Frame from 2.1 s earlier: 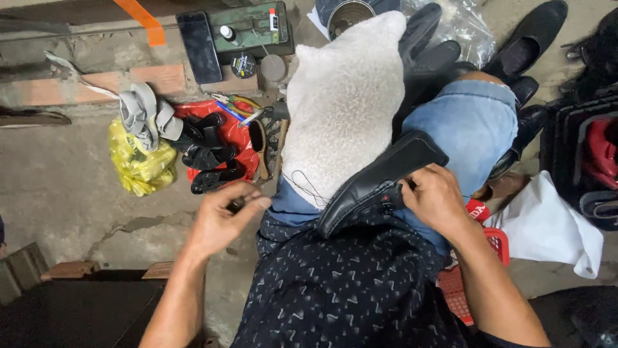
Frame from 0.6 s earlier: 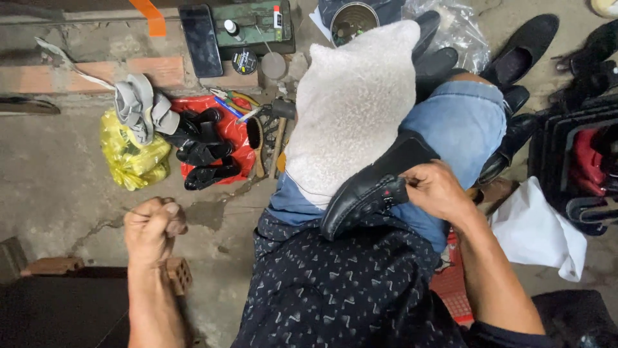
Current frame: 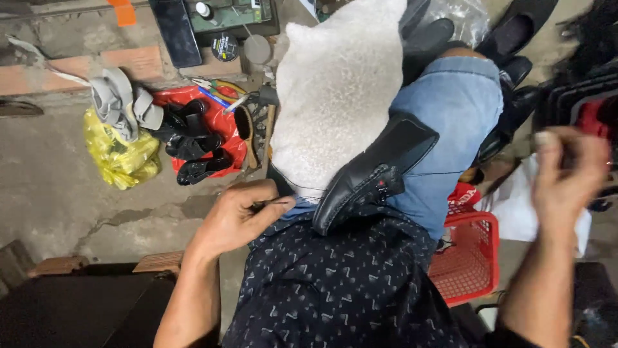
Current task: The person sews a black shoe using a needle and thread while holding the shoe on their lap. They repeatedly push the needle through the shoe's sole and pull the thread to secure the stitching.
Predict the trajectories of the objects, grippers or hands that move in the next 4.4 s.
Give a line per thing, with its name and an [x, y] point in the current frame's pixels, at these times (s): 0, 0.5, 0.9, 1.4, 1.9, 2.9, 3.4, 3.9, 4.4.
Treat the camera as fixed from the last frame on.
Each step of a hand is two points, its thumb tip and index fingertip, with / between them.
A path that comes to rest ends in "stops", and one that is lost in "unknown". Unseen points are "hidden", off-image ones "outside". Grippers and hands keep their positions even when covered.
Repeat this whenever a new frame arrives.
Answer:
black leather loafer: [373, 172] [371, 174] [374, 172] [374, 172] [373, 174] [377, 174] [380, 162] [405, 109] [403, 112]
wooden-handled stitching needle (awl): [268, 202] [270, 255] [295, 210] [106, 202] [140, 206] [302, 236] [315, 233] [329, 199] [368, 169]
black sewing thread: [304, 189] [296, 187] [311, 192] [306, 194] [304, 193] [289, 185] [297, 172] [306, 157] [316, 141]
left hand: [288, 205]/[253, 217] [292, 234]/[271, 260] [299, 192]/[302, 186] [141, 199]/[133, 211] [153, 193]/[145, 194] [312, 213]/[313, 227] [341, 225]/[332, 185] [348, 188]/[358, 181] [345, 200]/[362, 167]
right hand: [549, 136]/[551, 138] [377, 171]/[376, 189] [403, 169]/[392, 182] [406, 184]/[399, 175] [503, 149]/[494, 180] [402, 165]/[428, 188] [401, 203]/[394, 168] [386, 169]/[408, 108] [399, 161]/[414, 105]

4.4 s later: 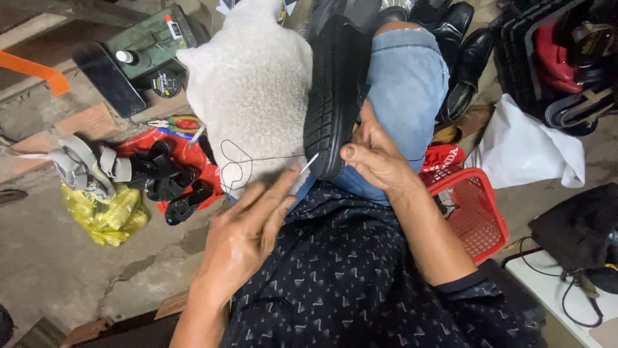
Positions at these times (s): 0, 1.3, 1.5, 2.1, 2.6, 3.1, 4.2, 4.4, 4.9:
black leather loafer: [337, 97] [340, 87] [340, 78] [334, 96] [334, 93] [336, 92] [366, 133] stops
wooden-handled stitching needle (awl): [303, 169] [303, 158] [305, 149] hidden hidden hidden [240, 227] [240, 227] hidden
black sewing thread: [239, 164] [239, 164] [239, 164] [239, 164] [239, 164] [239, 164] [490, 192] [439, 173] [410, 170]
left hand: [291, 206]/[293, 170] [280, 200]/[302, 159] [282, 190]/[302, 152] [282, 185]/[300, 168] [276, 191]/[297, 170] [281, 179]/[303, 163] [423, 190]/[420, 187] [430, 190]/[421, 186] [410, 166]/[400, 160]
right hand: [341, 149]/[346, 87] [320, 158]/[333, 99] [316, 150]/[327, 94] [308, 155]/[329, 99] [303, 154]/[326, 95] [304, 157]/[324, 94] outside [495, 174]/[510, 138] [455, 198]/[433, 179]

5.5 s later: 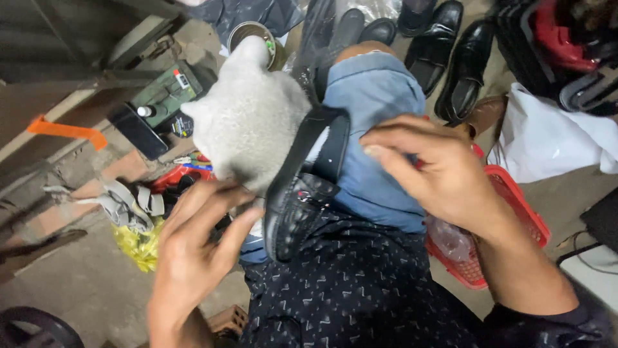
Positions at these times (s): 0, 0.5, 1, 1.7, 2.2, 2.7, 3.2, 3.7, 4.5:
black leather loafer: [304, 184] [315, 188] [327, 192] [327, 193] [326, 188] [325, 186] [331, 190] [324, 189] [315, 190]
wooden-handled stitching needle (awl): hidden [246, 245] [226, 244] [236, 240] [242, 238] [219, 240] [238, 237] [183, 249] [185, 264]
black sewing thread: [365, 147] [248, 199] [256, 197] [246, 203] [248, 204] [243, 204] [243, 204] [242, 207] [241, 210]
left hand: [259, 214]/[252, 199] [239, 265]/[259, 244] [234, 246]/[255, 239] [249, 243]/[267, 238] [260, 250]/[254, 245] [254, 247]/[221, 258] [265, 240]/[250, 248] [232, 253]/[195, 262] [228, 244]/[234, 236]
right hand: [372, 151]/[359, 143] [321, 197]/[314, 207] [339, 207]/[354, 205] [341, 202]/[342, 209] [348, 201]/[338, 202] [354, 195]/[340, 186] [354, 197]/[345, 193] [346, 191]/[340, 188] [338, 180]/[346, 190]

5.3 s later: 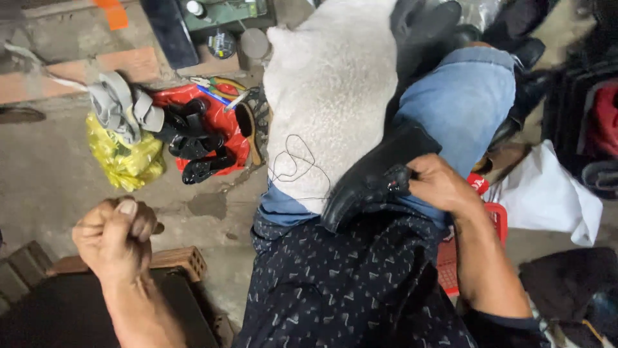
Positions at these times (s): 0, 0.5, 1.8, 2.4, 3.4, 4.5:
black leather loafer: [377, 174] [385, 181] [390, 174] [390, 177] [391, 172] [388, 167]
wooden-handled stitching needle (awl): [276, 214] [279, 215] [322, 233] [325, 237] [109, 200] [303, 236]
black sewing thread: [297, 166] [291, 172] [287, 157] [297, 169] [313, 202] [324, 207]
left hand: [130, 210]/[117, 241] [296, 216]/[299, 209] [348, 230]/[361, 208] [335, 214]/[332, 207] [129, 178]/[127, 176] [305, 217]/[302, 233]
right hand: [398, 183]/[407, 192] [583, 177]/[582, 163] [409, 171]/[401, 179] [406, 175]/[396, 174] [413, 203]/[415, 194] [413, 177]/[419, 184]

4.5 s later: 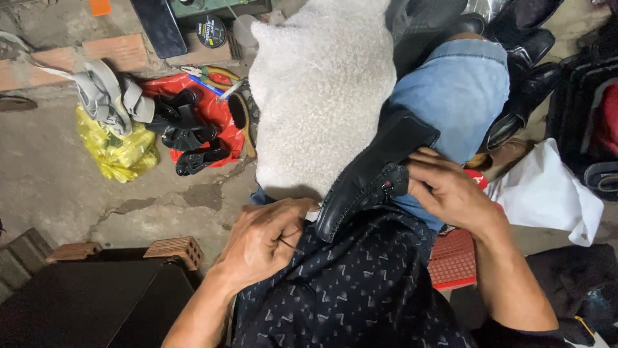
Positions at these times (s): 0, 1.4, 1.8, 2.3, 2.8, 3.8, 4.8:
black leather loafer: [374, 174] [493, 230] [450, 201] [440, 193] [431, 192] [422, 180] [423, 167]
wooden-handled stitching needle (awl): [285, 242] [344, 203] [365, 224] [394, 254] [383, 249] [333, 213] [319, 202]
black sewing thread: [311, 208] [461, 188] stops
left hand: [288, 221]/[284, 238] [339, 189]/[350, 174] [329, 233]/[342, 194] [340, 261]/[362, 239] [332, 258]/[353, 234] [290, 238]/[321, 210] [284, 214]/[303, 197]
right hand: [404, 180]/[411, 186] [383, 244]/[459, 210] [363, 218]/[409, 192] [375, 203]/[396, 183] [377, 195]/[385, 180] [359, 228]/[350, 186] [349, 235]/[364, 180]

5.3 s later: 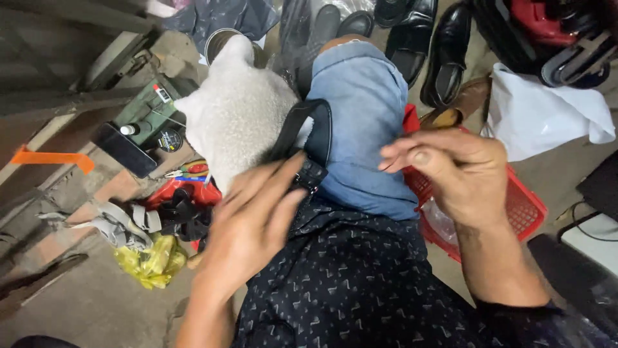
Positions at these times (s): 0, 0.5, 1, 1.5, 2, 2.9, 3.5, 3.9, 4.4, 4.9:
black leather loafer: [301, 155] [301, 155] [301, 155] [287, 213] [292, 217] [302, 211] [328, 207] [329, 203] [315, 200] [312, 201]
wooden-handled stitching needle (awl): [197, 261] [197, 261] [197, 261] [231, 267] [232, 262] [235, 257] [239, 259] [234, 254] [224, 257] [232, 255]
black sewing thread: [372, 164] [355, 152] [329, 150] hidden hidden [407, 171] hidden hidden hidden hidden
left hand: [302, 200]/[300, 159] [310, 147]/[316, 145] [302, 166]/[296, 142] [227, 273]/[234, 254] [220, 278]/[238, 260] [232, 266]/[245, 244] [240, 273]/[247, 256] [251, 258]/[236, 258] [247, 260]/[218, 280] [252, 256]/[224, 273]
right hand: [413, 155]/[403, 144] [395, 164]/[385, 150] [337, 156]/[330, 157] [317, 203]/[303, 210] [298, 229]/[290, 232] [303, 228]/[292, 228] [355, 212]/[366, 219] [354, 206]/[363, 212] [330, 206]/[326, 211] [322, 205]/[329, 215]

